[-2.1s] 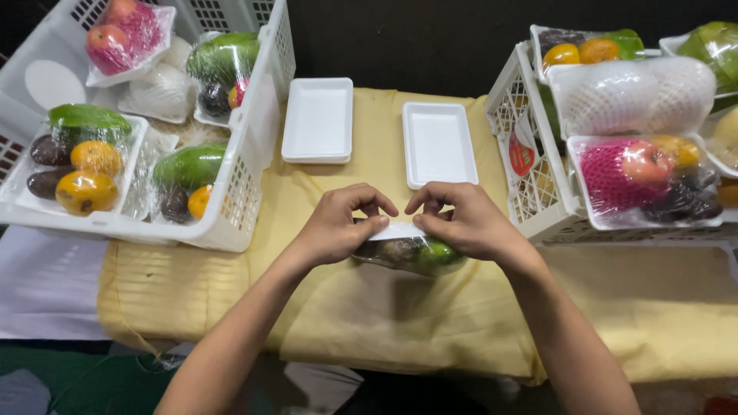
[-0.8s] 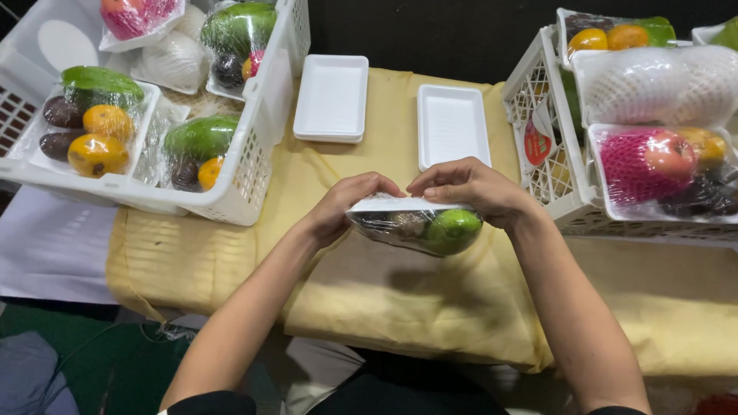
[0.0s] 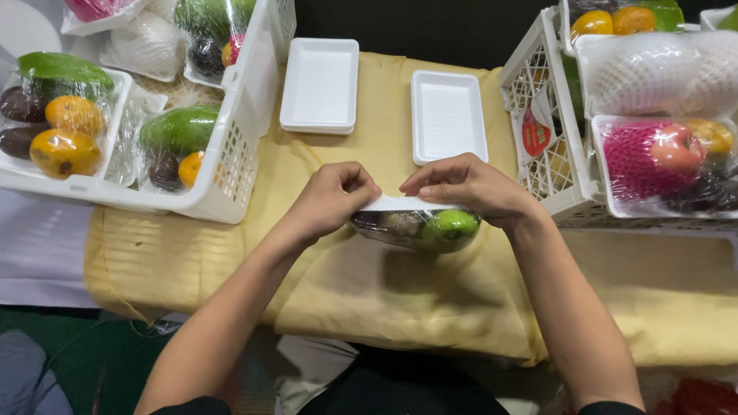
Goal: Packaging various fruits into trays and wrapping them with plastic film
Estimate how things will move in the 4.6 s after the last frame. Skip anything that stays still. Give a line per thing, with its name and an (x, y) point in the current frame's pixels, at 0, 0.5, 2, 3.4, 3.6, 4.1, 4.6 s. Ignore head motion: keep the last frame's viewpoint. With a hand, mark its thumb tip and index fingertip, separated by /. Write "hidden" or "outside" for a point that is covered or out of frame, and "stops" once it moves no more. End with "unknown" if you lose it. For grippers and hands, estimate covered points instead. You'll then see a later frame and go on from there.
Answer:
left hand: (374, 193)/(373, 195) (376, 197)/(386, 196) (395, 189)/(389, 195) (397, 217)/(394, 215) (397, 207)/(394, 208) (390, 206)/(396, 199) (372, 221)/(388, 203)
right hand: (418, 197)/(404, 188) (418, 194)/(404, 184) (421, 220)/(421, 212) (422, 207)/(418, 204) (425, 196)/(421, 198) (422, 224)/(423, 205) (421, 211)/(411, 196)

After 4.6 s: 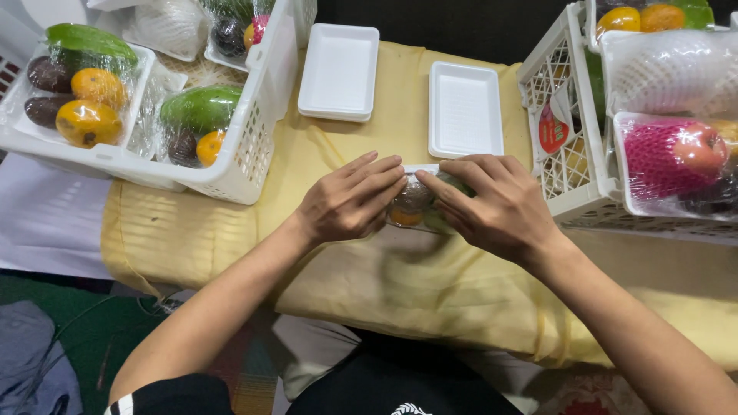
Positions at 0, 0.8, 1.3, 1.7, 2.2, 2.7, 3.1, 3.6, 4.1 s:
wrapped fruit tray with green mango, orange and kiwi: (419, 197) (412, 202) (413, 202) (414, 202) (438, 166) (446, 165) (449, 178) (452, 196) (448, 200)
left hand: (389, 200)/(405, 183) (390, 188)/(396, 166) (388, 177)/(383, 183) (373, 195)/(391, 185) (387, 201)/(369, 161) (437, 207)/(410, 154) (425, 222)/(424, 154) (426, 232)/(430, 174) (475, 177)/(426, 178)
right hand: (438, 193)/(429, 177) (413, 226)/(416, 168) (407, 230)/(414, 171) (410, 226)/(405, 165) (449, 176)/(453, 131) (486, 164)/(473, 153) (505, 152)/(493, 136) (484, 169)/(481, 164) (480, 176)/(475, 167)

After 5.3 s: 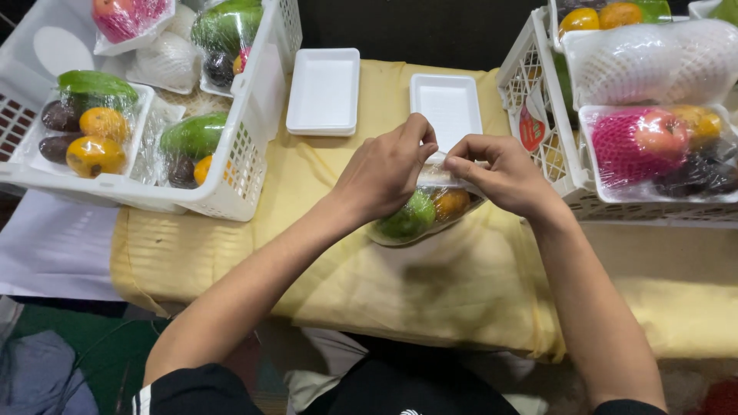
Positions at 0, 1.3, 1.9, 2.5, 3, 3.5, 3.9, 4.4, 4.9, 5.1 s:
left hand: (431, 145)/(425, 143) (421, 172)/(418, 172) (415, 167)/(399, 176) (422, 160)/(420, 168) (428, 163)/(426, 168) (433, 171)/(426, 178) (428, 169)/(422, 173) (415, 173)/(408, 183) (415, 135)/(416, 144) (437, 223)/(431, 174)
right hand: (446, 165)/(443, 166) (439, 174)/(434, 162) (442, 170)/(440, 159) (457, 145)/(450, 157) (468, 147)/(468, 153) (475, 185)/(478, 188) (469, 170)/(471, 170) (464, 175)/(458, 163) (473, 183)/(453, 160) (473, 182)/(458, 155)

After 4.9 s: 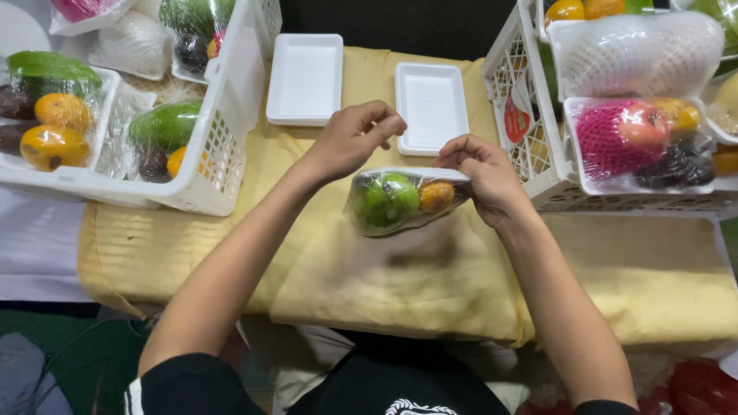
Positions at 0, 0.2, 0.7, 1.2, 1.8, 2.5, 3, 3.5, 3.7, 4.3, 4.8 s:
wrapped fruit tray with green mango, orange and kiwi: (408, 197) (415, 196) (417, 195) (417, 200) (420, 204) (418, 198) (415, 193) (413, 193) (417, 198) (415, 208) (439, 158)
left hand: (402, 127)/(402, 137) (424, 218)/(418, 168) (418, 222)/(410, 173) (417, 227)/(415, 175) (417, 235)/(419, 183) (414, 221)/(414, 173) (414, 217)/(414, 166) (417, 214)/(414, 163) (418, 224)/(421, 166) (380, 262)/(386, 182) (393, 178)/(399, 156)
right hand: (459, 176)/(440, 153) (460, 175)/(445, 148) (493, 152)/(469, 166) (473, 177)/(471, 171) (470, 178)/(474, 181) (464, 172)/(461, 166) (495, 146)/(485, 141) (415, 204)/(430, 160) (416, 229)/(431, 172) (424, 228)/(436, 182) (515, 149)/(537, 77)

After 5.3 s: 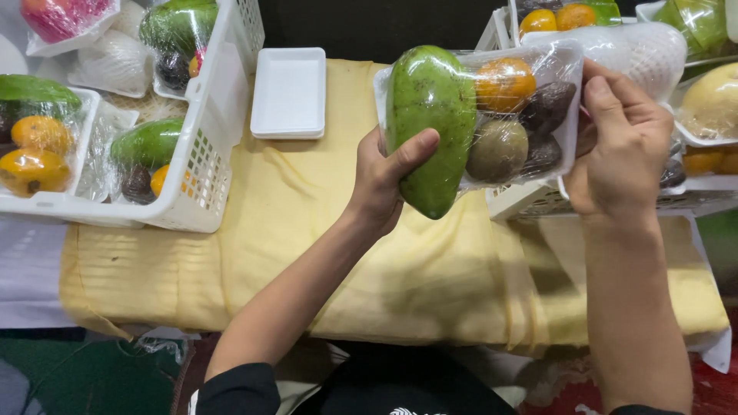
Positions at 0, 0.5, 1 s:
wrapped fruit tray with green mango, orange and kiwi: (479, 121) (499, 122) (502, 113)
left hand: (430, 137)/(433, 117) (429, 126)/(446, 115) (408, 122)/(441, 112)
right hand: (590, 83)/(583, 61) (610, 62)/(615, 68) (616, 89)/(616, 107)

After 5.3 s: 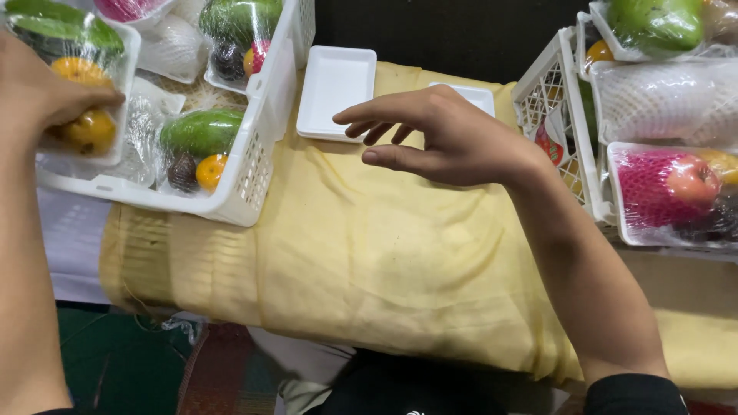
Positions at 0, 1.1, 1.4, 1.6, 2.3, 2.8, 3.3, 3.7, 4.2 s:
wrapped fruit tray with green starfruit and two oranges: (67, 78) (422, 199) (435, 220) (436, 227) (434, 225) (432, 222) (412, 198) (434, 193) (441, 210)
left hand: (121, 83)/(53, 72) (414, 214)/(463, 162) (453, 240)/(449, 180) (456, 218)/(433, 214) (469, 198)/(460, 209) (474, 197)/(464, 191) (420, 179)/(424, 163) (400, 188)/(408, 158) (436, 177)/(433, 185)
right hand: (365, 158)/(340, 119) (475, 166)/(462, 164) (481, 201)/(470, 192) (480, 211)/(471, 199) (478, 211)/(486, 190) (480, 199)/(479, 190) (510, 179)/(484, 158) (473, 178)/(473, 159) (445, 198)/(442, 185)

